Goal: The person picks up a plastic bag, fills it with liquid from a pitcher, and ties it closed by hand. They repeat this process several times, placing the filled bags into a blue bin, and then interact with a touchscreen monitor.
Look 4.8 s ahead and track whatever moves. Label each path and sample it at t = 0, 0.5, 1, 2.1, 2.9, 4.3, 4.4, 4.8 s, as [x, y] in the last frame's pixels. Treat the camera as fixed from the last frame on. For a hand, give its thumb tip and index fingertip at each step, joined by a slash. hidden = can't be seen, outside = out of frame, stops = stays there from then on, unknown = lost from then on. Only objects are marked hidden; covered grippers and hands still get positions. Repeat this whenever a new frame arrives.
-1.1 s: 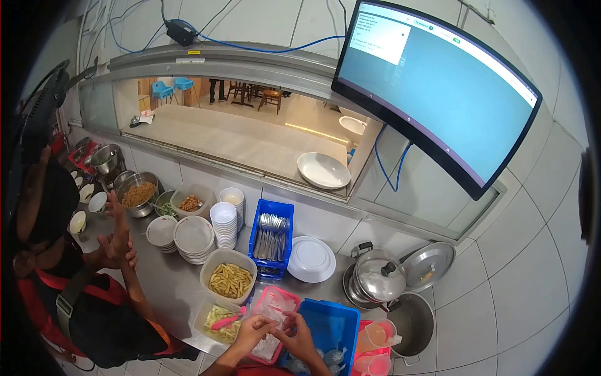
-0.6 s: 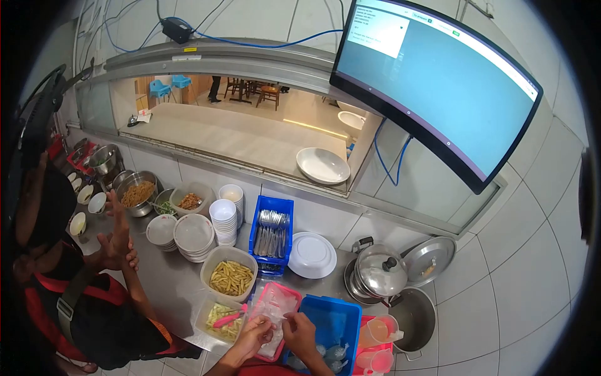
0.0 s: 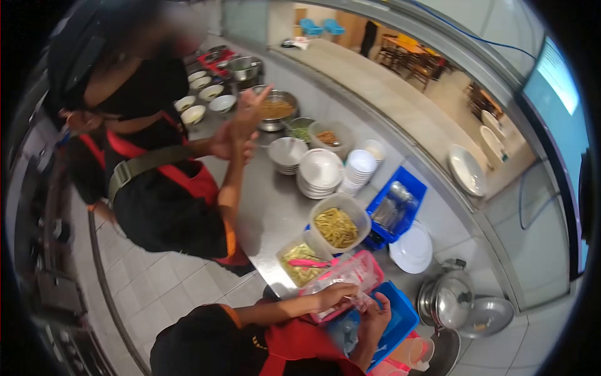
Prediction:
small clear plastic bag: [364, 301] [366, 302] [364, 304] [356, 290] [348, 290] stops
left hand: [357, 286]/[355, 297] [361, 302]/[359, 308] [355, 301]/[354, 303] [358, 290]/[354, 292] [350, 290]/[347, 285] [345, 293]/[342, 291] stops
right hand: [368, 301]/[376, 295] [378, 301]/[384, 291] [372, 302]/[378, 293] [426, 280]/[460, 253] [564, 149]/[577, 146] [553, 186]/[565, 177] [555, 193]/[568, 184] [566, 194]/[578, 189]

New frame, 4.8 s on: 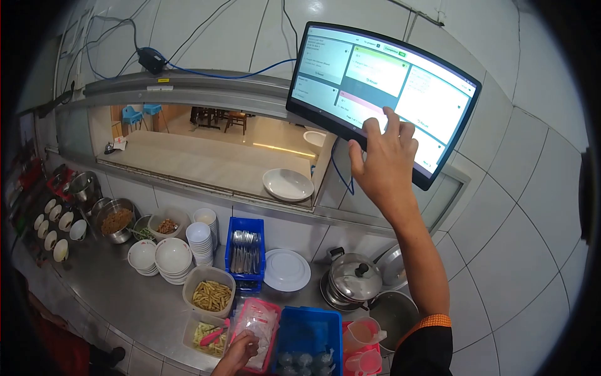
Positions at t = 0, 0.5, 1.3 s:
right hand: [359, 145]/[371, 131] [346, 150]/[357, 143] [345, 83]/[357, 68]

